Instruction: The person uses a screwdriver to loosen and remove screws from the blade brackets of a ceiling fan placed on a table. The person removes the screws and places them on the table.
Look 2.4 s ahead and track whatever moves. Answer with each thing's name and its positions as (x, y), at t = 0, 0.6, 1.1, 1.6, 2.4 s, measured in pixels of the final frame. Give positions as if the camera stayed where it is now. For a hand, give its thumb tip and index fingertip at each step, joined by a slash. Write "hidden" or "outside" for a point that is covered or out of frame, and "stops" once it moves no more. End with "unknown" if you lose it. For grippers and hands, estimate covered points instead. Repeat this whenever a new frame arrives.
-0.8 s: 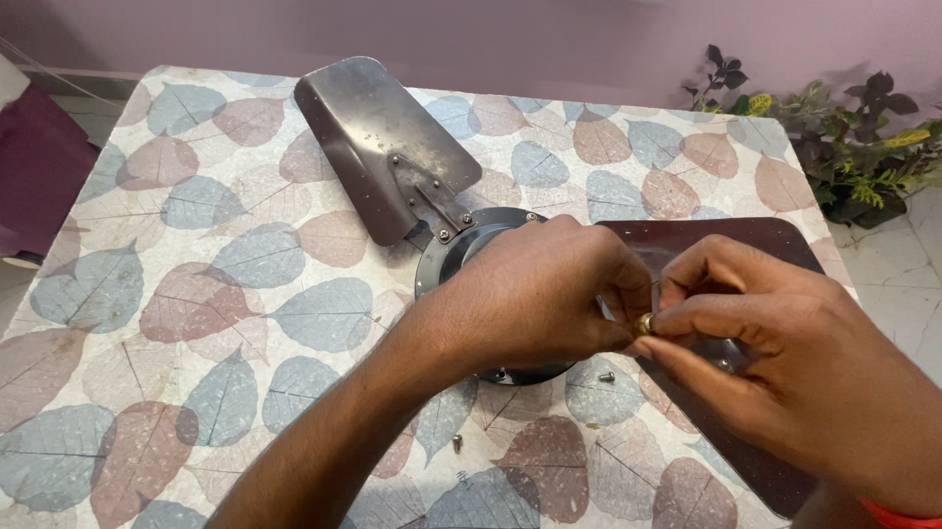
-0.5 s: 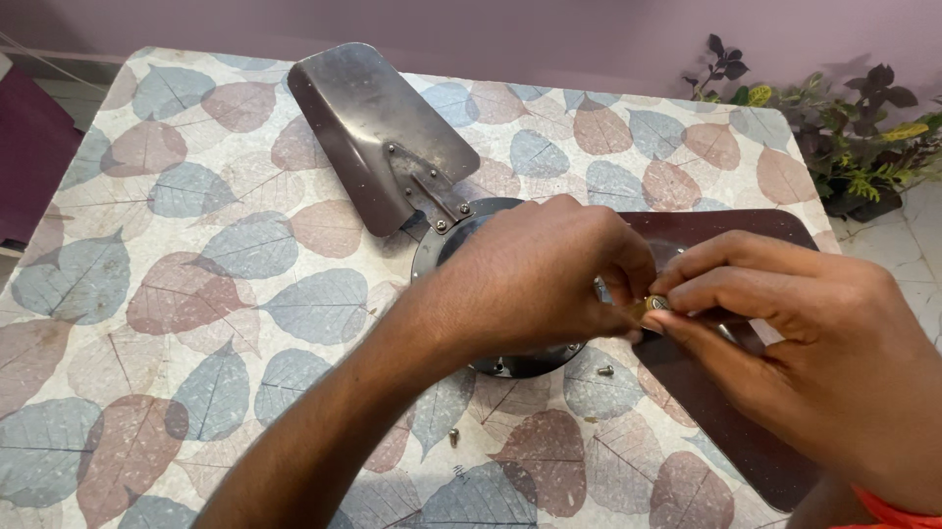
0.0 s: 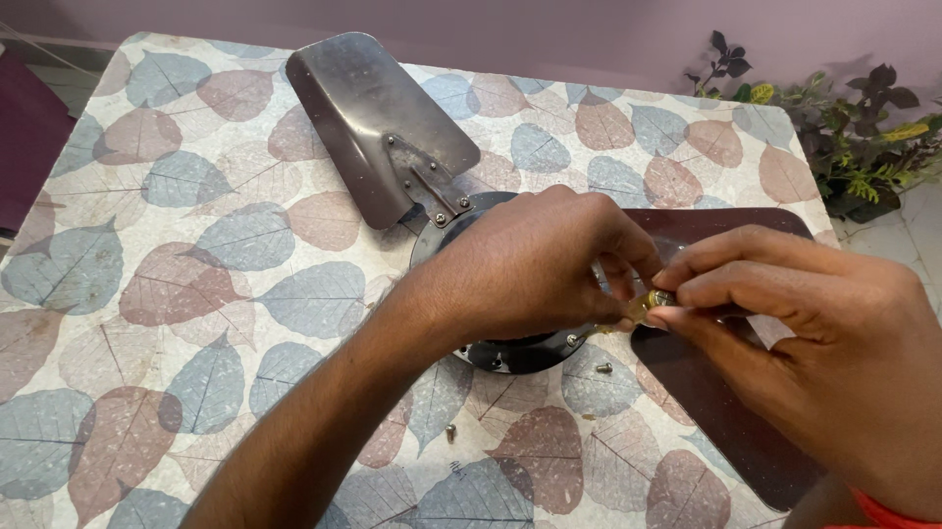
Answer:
left hand: (643, 320)/(659, 286) (632, 333)/(636, 298) (629, 346)/(625, 313) (623, 336)/(620, 306) (622, 339)/(629, 300)
right hand: (669, 321)/(678, 304) (671, 329)/(672, 313) (662, 345)/(667, 318) (653, 338)/(662, 301) (659, 331)/(666, 295)

